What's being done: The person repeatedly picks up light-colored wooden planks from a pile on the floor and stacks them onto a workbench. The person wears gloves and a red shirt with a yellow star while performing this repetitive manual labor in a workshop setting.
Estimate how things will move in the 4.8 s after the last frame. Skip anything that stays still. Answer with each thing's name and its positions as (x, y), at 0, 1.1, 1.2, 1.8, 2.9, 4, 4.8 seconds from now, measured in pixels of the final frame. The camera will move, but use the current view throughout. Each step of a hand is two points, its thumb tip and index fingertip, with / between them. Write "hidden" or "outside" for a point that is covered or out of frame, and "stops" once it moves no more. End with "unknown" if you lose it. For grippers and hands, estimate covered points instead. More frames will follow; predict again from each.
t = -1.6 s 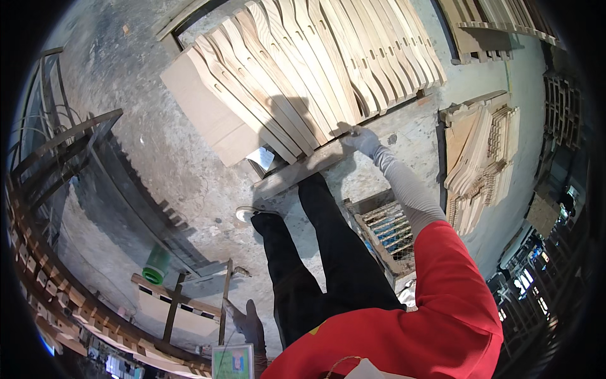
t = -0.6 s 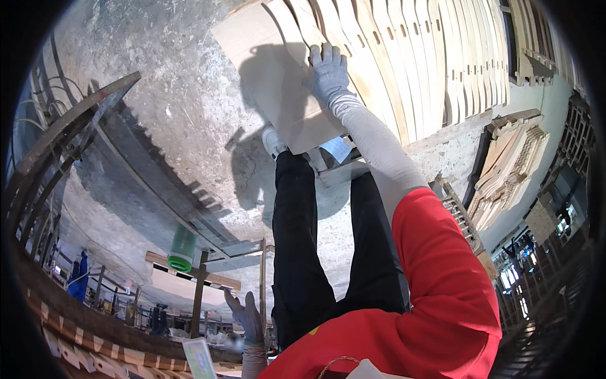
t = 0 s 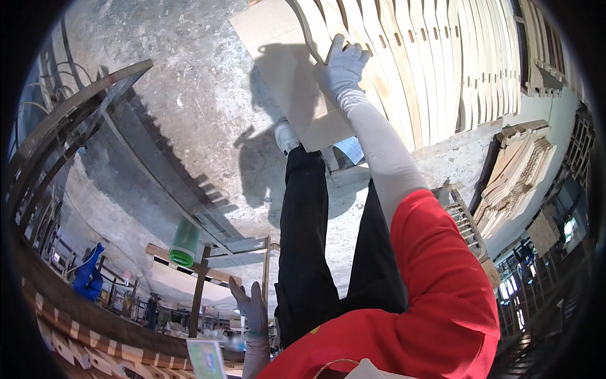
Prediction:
curved light wooden plank: (336, 52) (353, 272) (350, 284) (201, 371) (183, 309) (196, 314) (195, 318)
curved light wooden plank: (320, 52) outside outside outside (199, 352) (207, 363) (207, 363)
left hand: (255, 286)/(231, 278) outside outside outside (188, 346)/(180, 345) (238, 359)/(234, 349) (239, 359)/(225, 357)
right hand: (326, 62)/(342, 37) (424, 356)/(413, 376) (427, 354)/(417, 372) outside outside (223, 366)/(190, 345) (232, 362)/(190, 352)

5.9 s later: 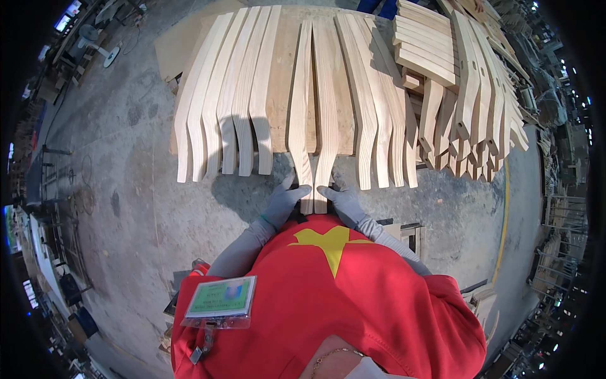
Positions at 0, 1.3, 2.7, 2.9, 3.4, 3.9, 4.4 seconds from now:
curved light wooden plank: (299, 114) (327, 92) (459, 69) (473, 70) (446, 58) stops
curved light wooden plank: (260, 90) (260, 90) (260, 90) (260, 90) (260, 90) (260, 90) (264, 78)
curved light wooden plank: (327, 114) (359, 83) (479, 59) (493, 61) (463, 65) stops
left hand: (304, 187)/(306, 175) (330, 197)/(339, 188) (263, 208)/(260, 192) (279, 217)/(274, 204) (294, 182)/(296, 173) (277, 165)/(250, 146) (282, 156)/(254, 139)
right hand: (323, 186)/(328, 169) (334, 92)/(335, 84) (434, 28)/(436, 26) (440, 32)/(441, 29) (428, 122)/(433, 101) (354, 188)/(369, 169) (351, 173)/(377, 149)

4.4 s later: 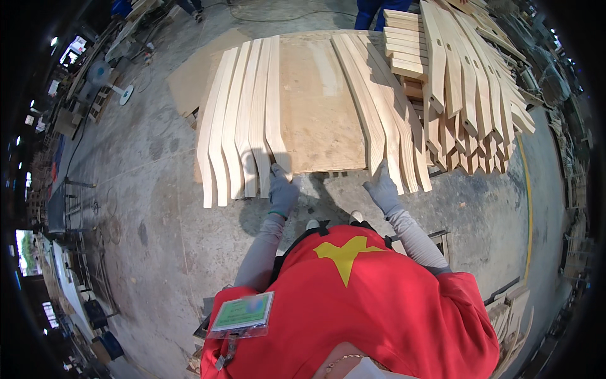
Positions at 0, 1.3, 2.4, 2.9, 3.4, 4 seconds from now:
curved light wooden plank: (259, 112) (261, 110) (282, 124) (312, 134) (308, 136) (301, 134)
curved light wooden plank: (384, 109) (388, 111) (387, 128) (330, 134) (337, 136) (325, 130)
left hand: (299, 178)/(272, 165) (274, 171)/(266, 172) (284, 191)/(287, 190) (323, 192)/(333, 192) (321, 200)/(329, 198) (333, 216)/(329, 203)
right hand: (366, 185)/(388, 159) (364, 188)/(381, 163) (402, 201)/(403, 182) (342, 196)/(331, 194) (345, 201)/(344, 190) (335, 209)/(344, 192)

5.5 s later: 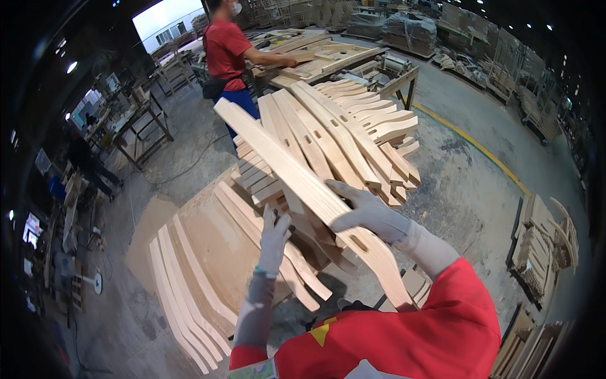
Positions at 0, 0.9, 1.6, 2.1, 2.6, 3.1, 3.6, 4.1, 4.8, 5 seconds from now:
curved light wooden plank: (279, 133) (307, 145) (277, 172) stops
curved light wooden plank: (201, 265) (201, 265) (201, 265) (201, 265) (201, 265) (208, 282) (220, 295) (227, 302) (230, 298) (231, 297)
curved light wooden plank: (308, 194) (417, 159) (278, 168) (279, 179) (269, 183) stops
curved light wooden plank: (317, 189) (421, 160) (289, 174) (293, 183) hidden hidden hidden hidden hidden hidden
curved light wooden plank: (279, 237) (279, 237) (279, 237) (279, 237) (279, 237) (274, 220) (248, 272) (244, 282) stops
left hand: (287, 224)/(269, 207) (347, 179)/(341, 169) (245, 287)/(241, 272) (242, 345)/(241, 336) (236, 331)/(232, 326) (237, 322)/(239, 315) (242, 341)/(252, 336) (274, 345)/(272, 338) (274, 342)/(275, 333) (273, 343)/(271, 331)
right hand: (336, 229)/(329, 185) (431, 191)/(426, 165) (259, 155)/(268, 139) (271, 174)/(268, 167) (320, 288)/(318, 269) (313, 275)/(317, 246) (282, 302)/(280, 309) (280, 325)/(279, 309) (285, 328)/(283, 318) (282, 327)/(281, 316)

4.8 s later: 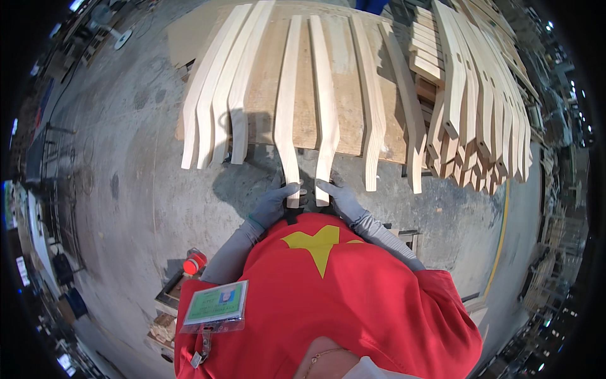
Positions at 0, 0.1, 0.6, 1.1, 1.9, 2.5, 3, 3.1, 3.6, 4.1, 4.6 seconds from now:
curved light wooden plank: (285, 109) (287, 109) (285, 107) (283, 114) (294, 108) (287, 112) (296, 110) (298, 111) (299, 116) (304, 112) (309, 106)
curved light wooden plank: (327, 109) (328, 106) (381, 99) (391, 95) (393, 102) stops
curved light wooden plank: (372, 99) (372, 99) (372, 99) (372, 99) (322, 106) (317, 111) (318, 110) (321, 110) (325, 113) (321, 110) (326, 111)
left hand: (294, 186)/(298, 178) (295, 186)/(297, 172) (294, 185)/(298, 177) (270, 178)/(285, 174) (304, 184)/(300, 162) (293, 173)/(295, 162) (290, 177)/(306, 179) (291, 176)/(307, 176) (309, 190)/(312, 175) (301, 192)/(291, 169) (263, 195)/(264, 181)
right hand: (320, 181)/(318, 170) (319, 178)/(320, 166) (372, 173)/(384, 152) (382, 160)/(399, 147) (312, 178)/(326, 152) (323, 169)/(312, 164) (334, 174)/(316, 174) (335, 174)/(316, 174) (318, 182)/(314, 175) (313, 144)/(338, 117) (302, 111)/(323, 84)

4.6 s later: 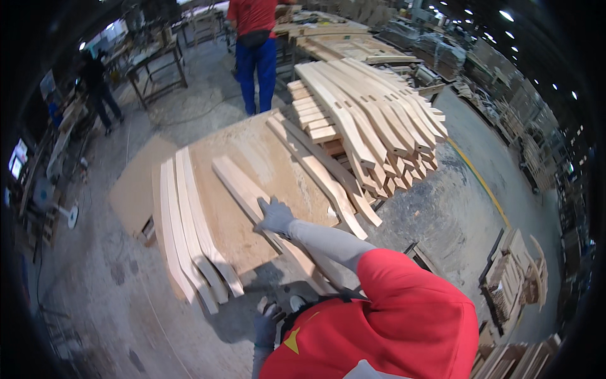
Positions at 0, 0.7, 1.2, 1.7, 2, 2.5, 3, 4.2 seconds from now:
curved light wooden plank: (262, 223) (368, 96) (346, 81) (350, 77) (350, 77) (350, 77) (350, 77) hidden
curved light wooden plank: (276, 218) (369, 83) (345, 73) (351, 69) (351, 69) (351, 69) (351, 69) hidden
left hand: (273, 308)/(267, 298) (293, 241)/(292, 231) (298, 252)/(289, 249) (312, 245)/(302, 244) (307, 251)/(303, 244) (305, 296)/(315, 287) (350, 331)/(351, 322) (378, 336)/(376, 332)
right hand: (260, 230)/(262, 200) (383, 91)/(369, 69) (356, 74)/(347, 65) (371, 90)/(355, 81) (404, 140)/(390, 123) (366, 319)/(374, 301) outside/(343, 376) outside

